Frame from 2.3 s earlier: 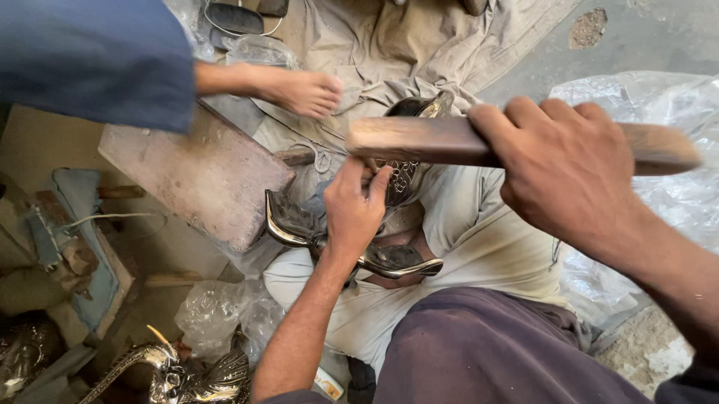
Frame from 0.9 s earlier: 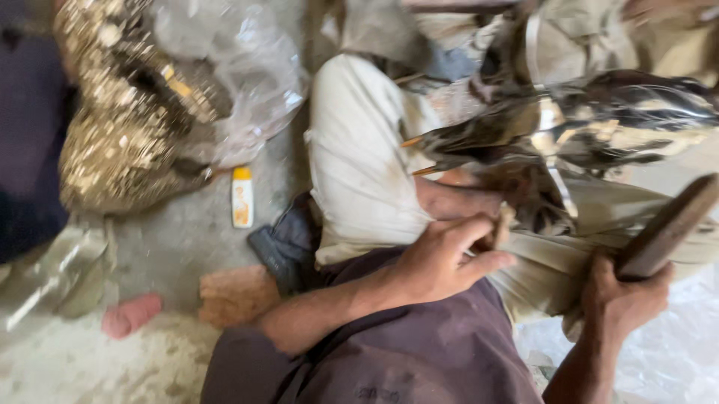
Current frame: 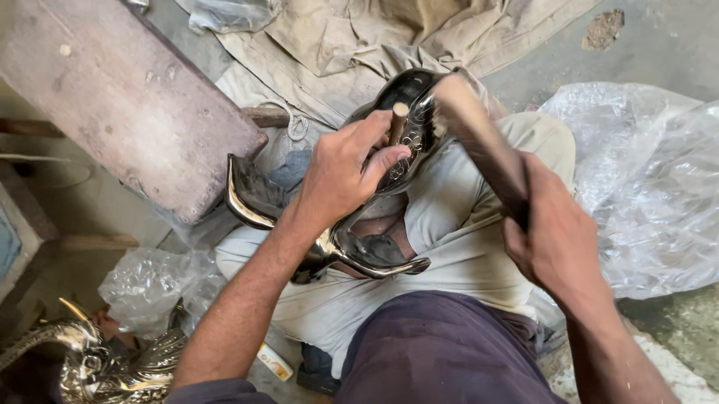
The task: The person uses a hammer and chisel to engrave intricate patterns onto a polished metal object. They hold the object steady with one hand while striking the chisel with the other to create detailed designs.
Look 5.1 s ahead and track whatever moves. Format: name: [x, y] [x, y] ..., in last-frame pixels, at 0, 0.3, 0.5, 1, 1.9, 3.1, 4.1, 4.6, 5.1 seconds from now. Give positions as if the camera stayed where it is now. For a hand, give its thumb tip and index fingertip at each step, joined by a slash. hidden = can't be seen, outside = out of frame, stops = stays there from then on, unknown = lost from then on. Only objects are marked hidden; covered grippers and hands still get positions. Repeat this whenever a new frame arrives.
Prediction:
wooden mallet bar: [500, 168] [501, 124] [500, 154] [513, 219] [540, 166] [535, 193] [518, 195] [505, 153] [523, 203]
small engraving chisel: [397, 130] [406, 129] [423, 148] [468, 186] [400, 165] [446, 162] [468, 174] [411, 165] [377, 179]
left hand: [408, 151]/[396, 113] [417, 149]/[404, 118] [433, 159]/[434, 126] [451, 180]/[463, 179] [423, 174]/[404, 163] [434, 175]/[449, 147] [443, 182]/[467, 165] [429, 179]/[412, 166] [402, 178]/[392, 157]
right hand: [506, 219]/[531, 151] [517, 178]/[532, 106] [530, 201]/[545, 146] [483, 245]/[515, 225] [552, 172]/[540, 132] [543, 224]/[567, 166] [526, 249]/[563, 207] [551, 203]/[557, 150] [555, 223]/[548, 170]

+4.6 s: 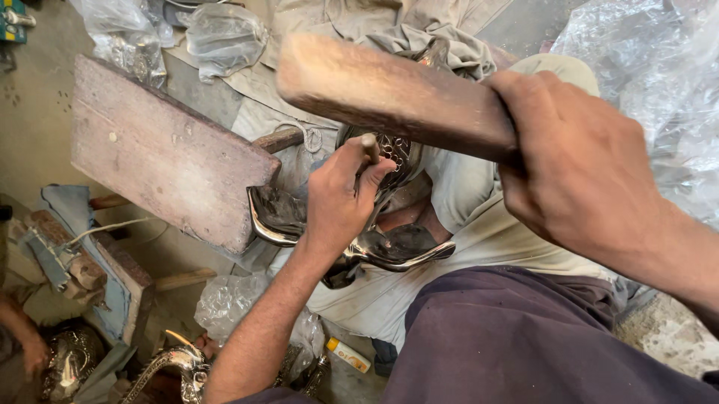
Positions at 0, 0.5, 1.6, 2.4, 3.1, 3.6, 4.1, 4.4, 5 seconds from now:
wooden mallet bar: [449, 112] [482, 160] [518, 121] [532, 156] [462, 129] [465, 152] [486, 145] [483, 139] [512, 113]
small engraving chisel: [371, 155] [348, 178] [421, 139] [446, 162] [365, 158] [351, 189] [401, 139] [405, 146] [336, 185]
left hand: [392, 163]/[374, 155] [373, 168]/[356, 151] [407, 165]/[412, 131] [419, 173]/[437, 157] [384, 169]/[370, 158] [371, 177]/[361, 171] [401, 160]/[394, 122] [399, 169]/[394, 144] [360, 173]/[344, 181]
right hand: [521, 148]/[502, 89] [526, 171]/[496, 117] [525, 186]/[555, 118] [482, 202]/[522, 165] [523, 155]/[505, 111] [511, 157]/[483, 109] [516, 188]/[525, 130] [523, 178]/[545, 122] [545, 121]/[525, 93]

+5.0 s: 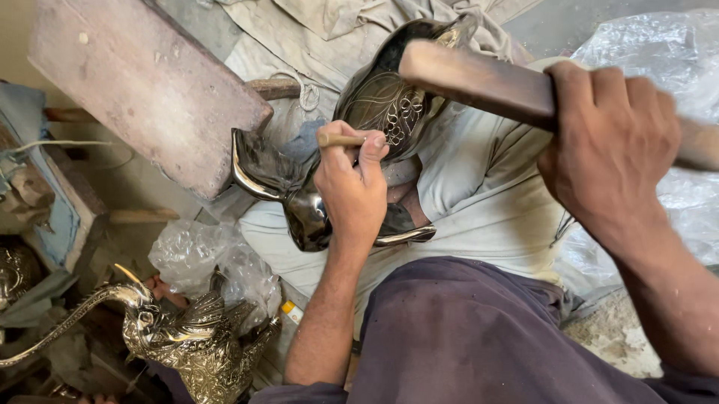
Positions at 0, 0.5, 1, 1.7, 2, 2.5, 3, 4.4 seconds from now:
wooden mallet bar: [550, 103] [477, 96] [487, 145] [541, 131] [516, 148] [512, 112] [523, 98] [505, 147]
small engraving chisel: [351, 140] [356, 148] [392, 141] [450, 130] [477, 146] [404, 122] [386, 124] [452, 121]
left hand: [379, 133]/[360, 139] [381, 147]/[361, 138] [386, 178]/[373, 155] [418, 159]/[441, 125] [450, 143]/[462, 129] [417, 135]/[402, 101] [402, 136]/[386, 114] [440, 138]/[453, 103]
right hand: [582, 119]/[571, 84] [542, 98]/[517, 70] [537, 115]/[513, 65] [545, 186]/[565, 131] [510, 205]/[556, 154] [547, 173]/[556, 111] [579, 127]/[563, 74] [529, 200]/[547, 140]

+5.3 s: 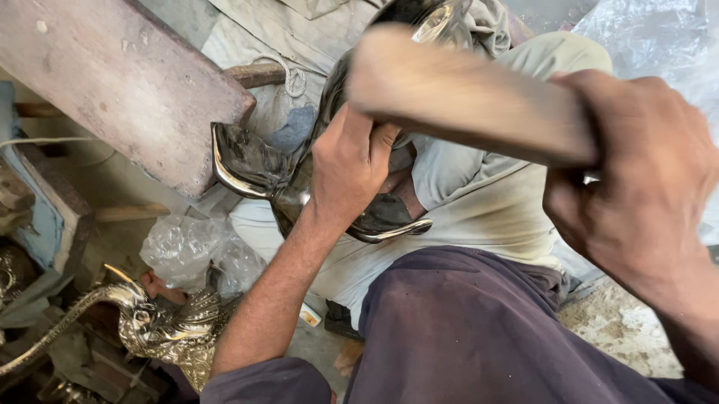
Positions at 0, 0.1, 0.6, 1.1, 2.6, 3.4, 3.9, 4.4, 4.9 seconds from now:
wooden mallet bar: [517, 114] [509, 99] [563, 102] [549, 91] [599, 75] [580, 98] [556, 75] [541, 46] [501, 16]
small engraving chisel: [396, 110] [390, 110] [210, 86] [401, 1] [415, 34] [429, 61] [401, 56] [387, 49] [372, 50]
left hand: [406, 118]/[386, 101] [409, 123]/[390, 105] [242, 88]/[217, 72] [393, 42]/outside [392, 35]/[415, 27] [398, 60]/[403, 56] [364, 56]/[390, 48] [361, 50]/[379, 45] [350, 48]/[368, 40]
right hand: [574, 142]/[567, 86] [576, 143]/[566, 86] [521, 153]/[564, 119] [504, 149]/[541, 120] [518, 131]/[577, 101] [520, 143]/[591, 106] [507, 136]/[566, 76] [508, 112]/[571, 37] [488, 85]/[515, 13]

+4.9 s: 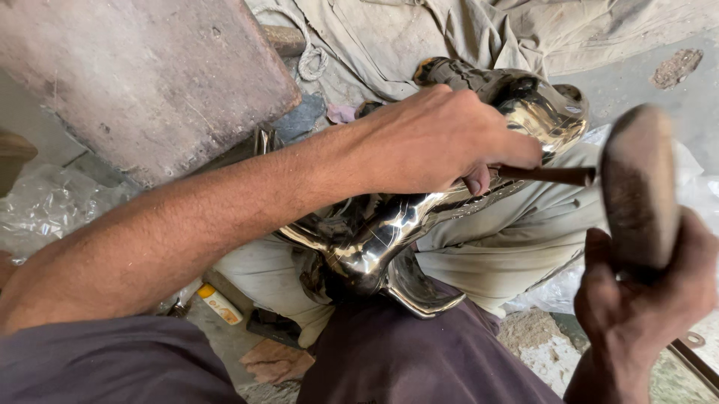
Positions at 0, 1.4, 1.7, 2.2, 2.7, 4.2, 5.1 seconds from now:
wooden mallet bar: [640, 202] [635, 132] [651, 148] [684, 180] [651, 95] hidden hidden
small engraving chisel: [532, 174] [494, 109] [537, 121] [541, 148] [508, 100] [260, 83] [252, 279]
polished metal elephant figure: [433, 191] [433, 191] [433, 191] [433, 191] [433, 191] [426, 193] [389, 169]
left hand: [497, 147]/[530, 159] [481, 148]/[490, 112] [505, 164]/[543, 109] [489, 155]/[528, 143] [503, 148]/[493, 116] [262, 97]/[280, 108] [265, 281]/[280, 285]
right hand: [596, 244]/[658, 213] [636, 187]/[662, 161] [630, 207]/[684, 180] [637, 211]/[643, 189] [607, 96]/[613, 70] [501, 264]/[470, 258] [568, 165]/[580, 197]

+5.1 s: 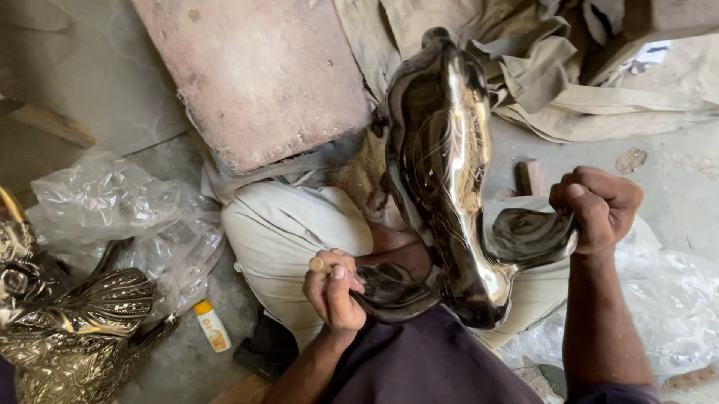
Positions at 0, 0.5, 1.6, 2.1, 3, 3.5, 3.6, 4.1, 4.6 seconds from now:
wooden mallet bar: hidden hidden hidden hidden [578, 178] [453, 161] [464, 144] [617, 231] [583, 355]
small engraving chisel: [324, 267] [335, 241] [320, 273] [344, 247] [384, 205] [394, 195] [401, 189] [450, 214] [462, 256]
polished metal elephant figure: [447, 191] [442, 184] [449, 224] stops
left hand: [339, 268]/[347, 276] [347, 244]/[357, 244] [337, 277]/[332, 266] [363, 256]/[353, 239] [404, 211]/[393, 205] [408, 206]/[402, 198] [415, 209]/[409, 200] [452, 232]/[463, 207] [453, 236]/[467, 244]
right hand: [579, 190]/[582, 217] [555, 152]/[554, 168] [604, 370]/[593, 371] [540, 351]/[543, 348] [525, 197]/[538, 166] [479, 148]/[483, 126] [514, 150]/[498, 116] [610, 279]/[624, 247] [565, 323]/[611, 333]

